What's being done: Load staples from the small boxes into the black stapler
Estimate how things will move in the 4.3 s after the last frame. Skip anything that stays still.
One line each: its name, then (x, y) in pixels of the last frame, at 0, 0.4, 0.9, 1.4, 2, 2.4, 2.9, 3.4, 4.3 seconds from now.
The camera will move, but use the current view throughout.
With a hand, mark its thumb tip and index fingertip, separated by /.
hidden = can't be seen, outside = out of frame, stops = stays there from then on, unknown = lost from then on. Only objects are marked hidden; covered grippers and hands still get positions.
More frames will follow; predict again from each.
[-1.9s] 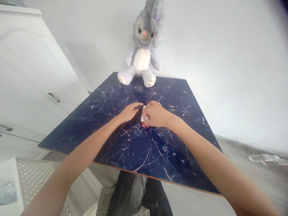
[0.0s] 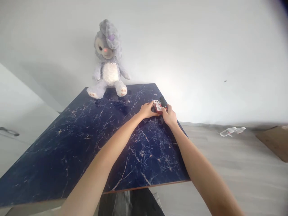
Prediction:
black stapler with orange button: (164, 104) (164, 105) (164, 105) (164, 105) (164, 105) (164, 105) hidden hidden (76, 116)
small white box with a black product picture: (156, 102) (155, 104) (155, 104) (155, 104) (155, 104) (155, 104) (155, 104) (155, 104) (78, 113)
red and white staple box: (158, 107) (158, 108) (158, 108) (158, 108) (158, 108) (158, 108) (158, 108) (158, 108) (77, 118)
left hand: (159, 116)/(156, 101) (127, 116)/(126, 118) (122, 122)/(115, 129) (122, 122)/(115, 129) (122, 122)/(115, 129) (122, 122)/(116, 128) (120, 121)/(119, 124) (94, 119)/(93, 111) (78, 118)/(76, 114)
right hand: (163, 108)/(165, 105) (140, 117)/(141, 116) (127, 123)/(132, 126) (127, 123)/(132, 127) (127, 123)/(132, 126) (127, 122)/(132, 126) (149, 104)/(152, 98) unknown

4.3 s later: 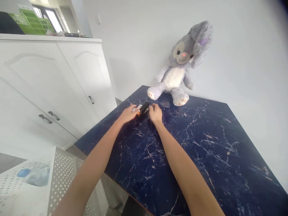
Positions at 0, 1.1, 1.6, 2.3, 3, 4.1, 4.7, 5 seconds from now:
black stapler with orange button: (143, 110) (145, 110) (156, 112) stops
red and white staple box: (135, 109) (133, 102) (141, 107) (151, 115) (152, 113) (155, 115) (155, 115) (157, 116)
left hand: (138, 111)/(136, 107) (131, 105)/(131, 100) (136, 108)/(138, 103) (150, 116)/(151, 112) (150, 113)/(149, 110) (150, 115)/(151, 112) (151, 116)/(152, 112) (155, 117)/(156, 112)
right hand: (149, 107)/(150, 106) (152, 106)/(151, 101) (160, 103)/(159, 102) (158, 113)/(158, 113) (160, 113)/(156, 110) (162, 110)/(160, 112) (161, 111)/(158, 112) (159, 112)/(156, 117)

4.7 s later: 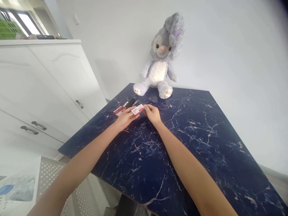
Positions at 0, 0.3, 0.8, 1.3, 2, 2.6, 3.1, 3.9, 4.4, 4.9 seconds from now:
red and white staple box: (138, 109) (139, 110) (106, 104) (109, 109) (108, 116) stops
left hand: (136, 111)/(137, 107) (138, 111)/(139, 106) (104, 99)/(110, 101) (108, 108)/(106, 107) (126, 111)/(123, 102) (120, 108)/(121, 104) (112, 109)/(113, 109) (118, 105)/(119, 104) (160, 131)/(154, 136) (168, 128)/(165, 129)
right hand: (145, 105)/(142, 107) (142, 106)/(141, 111) (142, 107)/(140, 111) (142, 111)/(140, 112) (131, 101)/(137, 95) (141, 96)/(138, 96) (146, 96)/(140, 100) (144, 99)/(141, 102) (164, 120)/(172, 129) (165, 119)/(170, 128)

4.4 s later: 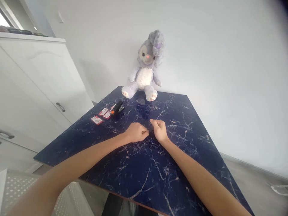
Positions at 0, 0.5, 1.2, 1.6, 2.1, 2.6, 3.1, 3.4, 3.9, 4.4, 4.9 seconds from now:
black stapler with orange button: (117, 109) (117, 109) (117, 109) (117, 109) (137, 120) (154, 134) (158, 136) stops
small white box with a black product picture: (113, 107) (113, 107) (113, 107) (113, 107) (126, 115) (143, 127) (146, 127) stops
red and white staple box: (96, 120) (96, 120) (96, 120) (96, 120) (112, 131) (118, 139) stops
red and white staple box: (104, 112) (104, 112) (104, 112) (104, 112) hidden hidden hidden (139, 125) (129, 126) (154, 144) (138, 117)
red and white staple box: (108, 115) (108, 115) (108, 115) (108, 115) (124, 126) (135, 135) stops
left hand: (146, 132)/(140, 136) (153, 129)/(151, 129) (125, 121)/(124, 122) (100, 103)/(104, 105) (133, 117)/(137, 115) (140, 136)/(144, 125) (146, 132)/(146, 125) (145, 133)/(145, 124) (130, 126)/(130, 123) (152, 146)/(155, 141) (133, 116)/(134, 114)
right hand: (149, 121)/(156, 129) (150, 120)/(154, 129) (147, 121)/(154, 129) (146, 123)/(153, 129) (151, 117)/(151, 121) (156, 137)/(155, 131) (162, 142)/(159, 132) (167, 141)/(164, 132) (184, 134)/(183, 133) (160, 155)/(158, 146) (168, 148)/(164, 144)

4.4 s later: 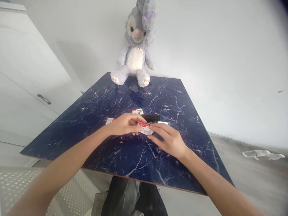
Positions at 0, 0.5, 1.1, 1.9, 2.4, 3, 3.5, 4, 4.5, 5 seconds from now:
red and white staple box: (109, 121) (109, 121) (109, 121) (109, 121) (117, 113) (121, 117) (125, 121) stops
red and white staple box: (145, 128) (128, 102) (129, 108) stops
red and white staple box: (128, 123) (128, 123) (129, 120) (144, 142) (139, 137) (145, 129) (154, 130) (151, 129) (146, 123) (149, 124)
left hand: (144, 130)/(147, 125) (124, 102)/(125, 100) (130, 124)/(124, 119) (117, 116)/(110, 114) (121, 109)/(115, 114) (140, 127)/(143, 123) (144, 131)/(152, 123) (143, 129)/(147, 125) (137, 119)/(140, 118) (141, 122)/(145, 119)
right hand: (152, 137)/(149, 129) (159, 130)/(155, 127) (159, 131)/(155, 130) (150, 147)/(154, 147) (144, 148)/(145, 148) (145, 140)/(149, 121) (149, 139)/(150, 126) (151, 139)/(154, 124) (156, 133)/(158, 122) (163, 125)/(160, 125)

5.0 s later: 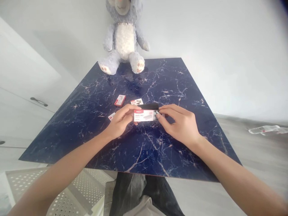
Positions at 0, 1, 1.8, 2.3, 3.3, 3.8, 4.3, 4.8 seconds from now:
red and white staple box: (145, 115) (146, 110) (152, 124) (143, 122) hidden hidden hidden hidden
silver strip of staples: (157, 113) hidden hidden (172, 108) (168, 106) (164, 111) hidden hidden
left hand: (135, 114)/(140, 110) (137, 114)/(139, 109) (145, 132)/(150, 118) (137, 125)/(142, 120) (130, 109)/(133, 107) (131, 109)/(134, 108) stops
right hand: (161, 115)/(158, 114) (180, 97)/(177, 108) (157, 116)/(148, 118) (165, 110)/(162, 104) (168, 107)/(167, 97) (165, 112)/(161, 103) (163, 112)/(160, 104) (163, 113)/(159, 103)

